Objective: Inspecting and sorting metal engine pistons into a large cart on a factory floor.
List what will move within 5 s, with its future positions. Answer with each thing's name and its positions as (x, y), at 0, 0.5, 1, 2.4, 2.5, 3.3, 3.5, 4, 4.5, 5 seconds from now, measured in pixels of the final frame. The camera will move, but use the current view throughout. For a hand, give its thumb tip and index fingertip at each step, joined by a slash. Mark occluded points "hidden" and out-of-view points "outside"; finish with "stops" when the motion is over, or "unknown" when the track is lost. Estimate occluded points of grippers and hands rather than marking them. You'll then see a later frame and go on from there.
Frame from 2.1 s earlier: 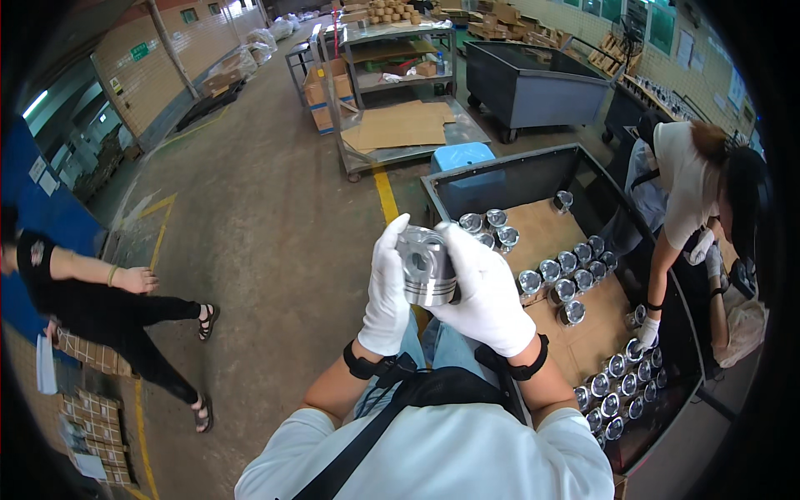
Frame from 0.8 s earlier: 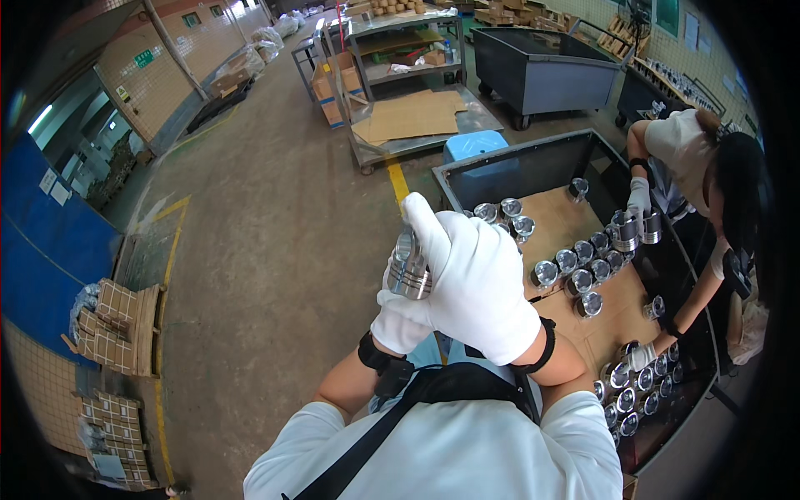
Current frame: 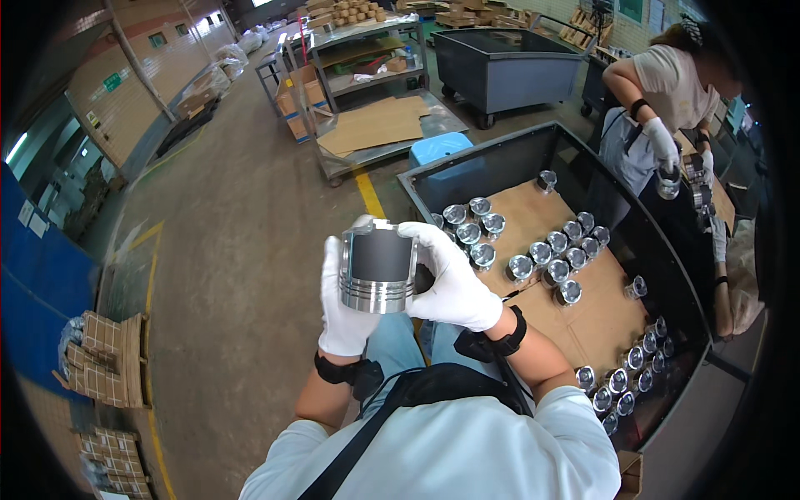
metal piston with dark skirt: (378, 267) (361, 271) (362, 279) (320, 293) (321, 295) (577, 260) (614, 277) (610, 310) (627, 320) (622, 317)
left hand: (322, 245)/(364, 222) (333, 246)/(371, 227) (335, 267)/(342, 227) (363, 325)/(382, 244) (368, 322)/(380, 244) (482, 310)/(474, 236) (480, 327)/(491, 295) (468, 334)/(478, 313) (471, 341)/(480, 319) (471, 340)/(481, 318)
right hand: (399, 295)/(396, 235) (399, 315)/(408, 214) (407, 289)/(396, 245) (408, 330)/(412, 283) (411, 331)/(414, 276) (481, 296)/(492, 284) (544, 301)/(546, 304) (578, 324)/(579, 331) (609, 335)/(615, 339) (606, 337)/(609, 342)

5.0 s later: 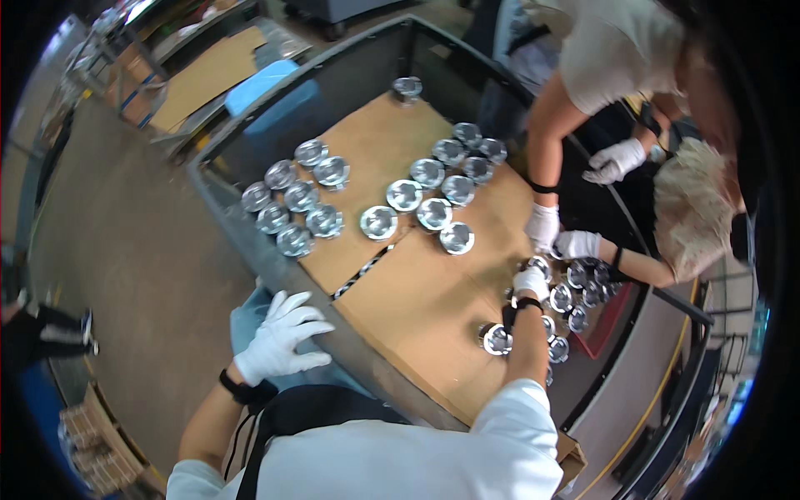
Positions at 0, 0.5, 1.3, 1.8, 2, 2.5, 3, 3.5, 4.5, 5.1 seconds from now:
metal piston with dark skirt: (538, 269) (503, 287) hidden hidden hidden hidden hidden hidden hidden hidden
metal piston with dark skirt: (294, 240) (294, 240) (390, 274) (207, 360) (157, 393) (139, 413) (134, 413) (134, 425) (139, 409) (133, 439)
left hand: (326, 361)/(329, 330) (309, 399)/(317, 368) (289, 398)/(294, 361) (190, 421)/(189, 364) (135, 377)/(193, 356) (116, 374)/(138, 349) (108, 400)/(128, 337) (119, 463)/(104, 376) (111, 382)/(113, 339) (119, 464)/(100, 375)
right hand: (522, 270)/(528, 274) (346, 266)/(340, 251) (417, 275)/(407, 260) (235, 342)/(212, 310) (173, 373)/(159, 337) (192, 419)/(132, 367) (180, 414)/(109, 370) (188, 399)/(136, 366) (200, 419)/(124, 339) (182, 401)/(127, 395)

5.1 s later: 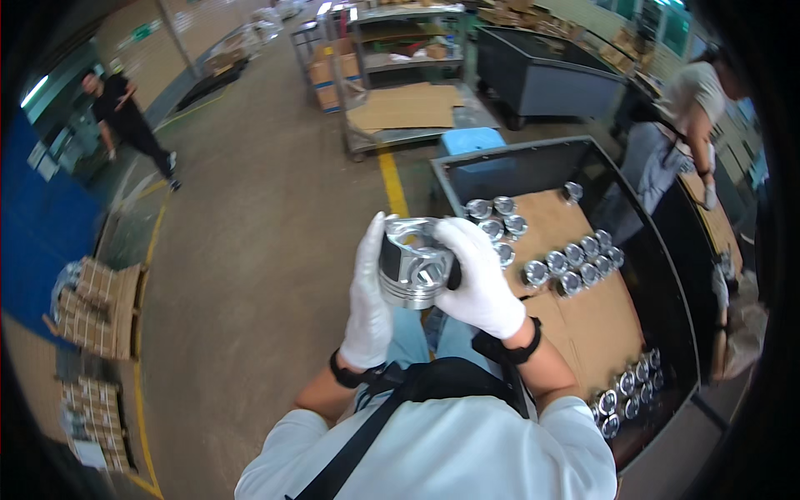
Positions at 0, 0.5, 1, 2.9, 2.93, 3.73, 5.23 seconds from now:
metal piston with dark skirt: (415, 261) (435, 257) (391, 275) (576, 325) (576, 330) (619, 309) (619, 308)
pair of shiny metal pistons: hidden hidden hidden (602, 399) (602, 399) (602, 399) (599, 298)
left hand: (344, 279)/(373, 215) (406, 312)/(392, 218) (384, 312)/(394, 226) (552, 306)/(577, 297) (540, 310)/(564, 304) (504, 295)/(503, 294) (511, 298)/(511, 296)
right hand: (433, 277)/(431, 233) (426, 283)/(459, 231) (419, 331)/(447, 262) (565, 336)/(569, 341) (564, 336)/(568, 340) (603, 324)/(602, 320) (595, 301)/(596, 301)

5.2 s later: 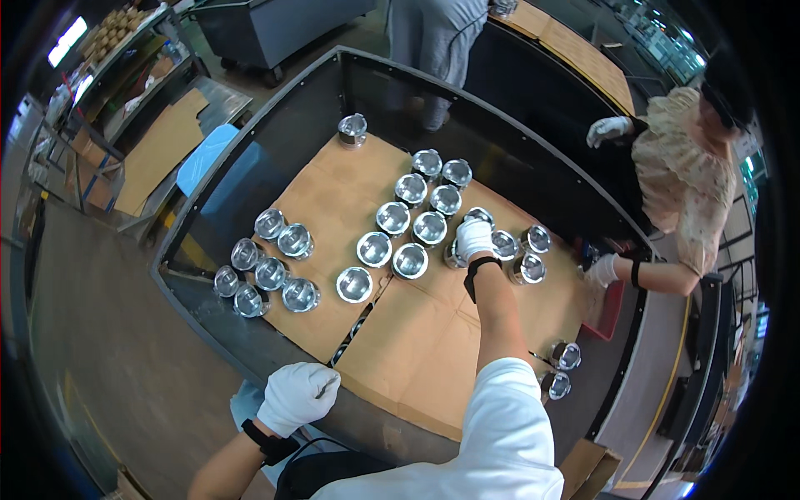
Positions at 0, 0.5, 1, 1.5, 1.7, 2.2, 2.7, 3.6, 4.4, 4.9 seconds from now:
pair of shiny metal pistons: (468, 236) (473, 213) (482, 212) (482, 212) (482, 212) (482, 212) (482, 212) (482, 212) hidden hidden
pair of shiny metal pistons: (562, 370) (562, 370) (562, 370) (553, 368) (552, 365) (541, 306) (526, 315) (464, 272) stops
metal piston with dark skirt: (410, 260) (410, 260) (410, 260) (410, 260) (410, 260) (410, 260) (410, 260) (410, 260) (406, 261) (389, 339)
left hand: (333, 380)/(330, 379) (330, 391)/(327, 389) (328, 380)/(329, 377) (326, 376)/(322, 378) (327, 377)/(323, 378) (325, 378)/(321, 380) (329, 377)/(325, 378) (336, 376)/(330, 377) (337, 374)/(332, 372) (338, 367)/(335, 362)
right hand: (465, 235)/(467, 232) (471, 205)/(471, 201) (529, 344)/(531, 343) (559, 359)/(560, 352) (553, 359)/(558, 357) (550, 295)/(552, 296) (524, 309)/(527, 304) (463, 270)/(466, 264) (420, 273)/(418, 266) (395, 331)/(405, 314)

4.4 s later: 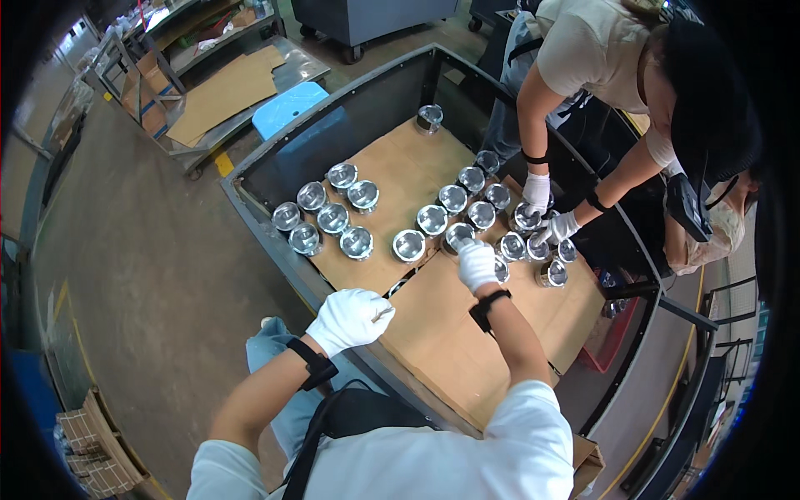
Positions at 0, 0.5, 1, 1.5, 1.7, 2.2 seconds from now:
metal piston with dark skirt: (459, 237) (434, 298) (351, 353) (199, 474) (199, 472) (194, 456)
left hand: (387, 312)/(383, 311) (389, 307)/(386, 303) (326, 392)/(306, 317) (168, 389)/(199, 390) (169, 389)/(191, 365) (160, 400)/(164, 361)
right hand: (464, 254)/(463, 248) (437, 295)/(447, 284) (373, 253)/(344, 279) (225, 440)/(183, 391) (258, 455)/(195, 421) (240, 440)/(200, 374)

